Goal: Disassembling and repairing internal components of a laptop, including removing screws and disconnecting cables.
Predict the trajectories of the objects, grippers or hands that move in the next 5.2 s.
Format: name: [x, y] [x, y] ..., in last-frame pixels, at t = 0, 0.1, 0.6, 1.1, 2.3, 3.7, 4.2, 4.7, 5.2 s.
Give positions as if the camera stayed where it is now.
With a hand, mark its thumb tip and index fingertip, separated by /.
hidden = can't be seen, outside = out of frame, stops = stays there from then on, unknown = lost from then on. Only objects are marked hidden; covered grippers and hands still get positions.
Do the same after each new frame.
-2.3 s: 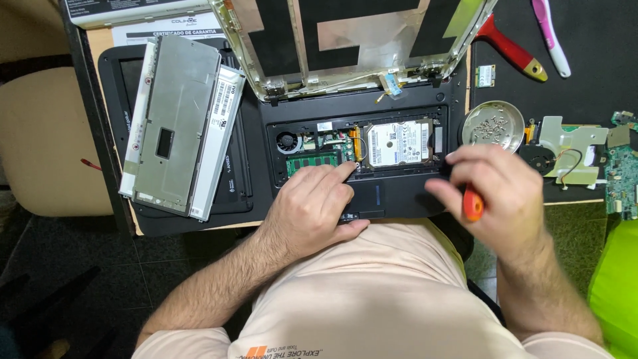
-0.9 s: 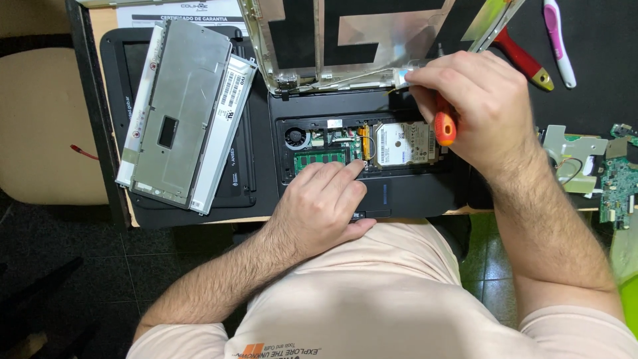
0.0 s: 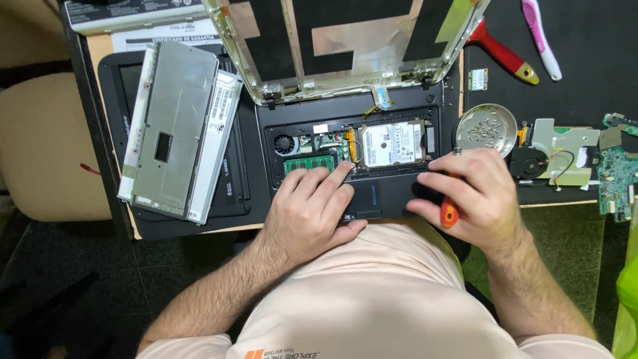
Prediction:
orange-handled screwdriver: [450, 204] [446, 203] [452, 190] [453, 180] [572, 34] [572, 61] stops
open, partly disassembled laptop: [352, 124] [352, 124] [352, 124] [352, 124] [352, 124] [352, 137] [352, 139] [350, 144] [342, 157]
left hand: [369, 219]/[346, 191] [368, 221]/[344, 190] [341, 226]/[313, 196] [321, 213]/[283, 172] [272, 192]/[261, 159] [282, 212]/[291, 192] [296, 212]/[303, 199] [260, 204]/[270, 176] [238, 167]/[247, 137]
right hand: [405, 205]/[422, 179] [401, 222]/[421, 183] [412, 220]/[423, 194] [415, 222]/[426, 191] [554, 39]/[550, 25] [449, 190]/[434, 169] [450, 181]/[433, 159] [451, 184]/[435, 154] [440, 146]/[428, 119]

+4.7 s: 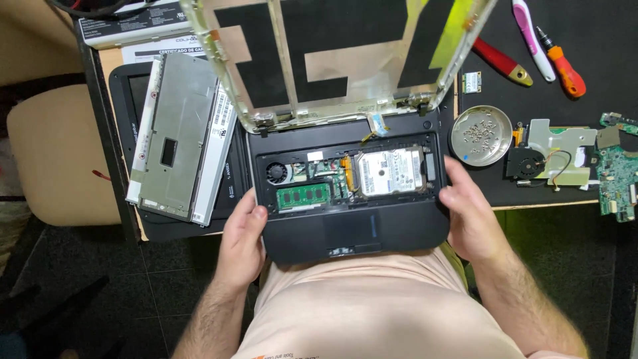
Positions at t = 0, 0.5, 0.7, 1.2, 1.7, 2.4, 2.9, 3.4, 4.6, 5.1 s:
open, partly disassembled laptop: [345, 148] [336, 160] [337, 163] [339, 163] [341, 166] [348, 152] [357, 127] [355, 134] [345, 128] [346, 117]
left hand: [258, 205]/[268, 179] [235, 168]/[245, 141] [244, 164]/[245, 136] [264, 165]/[242, 126] [248, 168]/[259, 146] [253, 176]/[273, 158] [305, 219]/[277, 163] [268, 201]/[284, 181] [303, 226]/[258, 166] [310, 211]/[261, 149]
right hand: [445, 185]/[430, 157] [432, 148]/[422, 122] [428, 147]/[416, 119] [413, 145]/[406, 130] [433, 164]/[415, 139] [435, 203]/[416, 161] [415, 209]/[423, 148] [419, 212]/[424, 148] [410, 200]/[439, 142] [399, 191]/[441, 132]

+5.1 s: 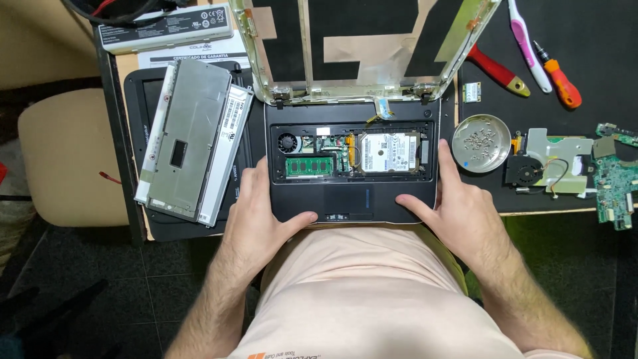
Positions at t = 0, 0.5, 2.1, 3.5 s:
orange-handled screwdriver: [558, 78] [558, 78] [573, 91] [414, 164]
left hand: [315, 218]/[269, 156] [313, 221]/[278, 132] [329, 230]/[326, 137] [366, 190]/[342, 147]
right hand: [402, 200]/[442, 144] [398, 216]/[431, 139] [578, 104]/[571, 89] [399, 161]/[403, 158]

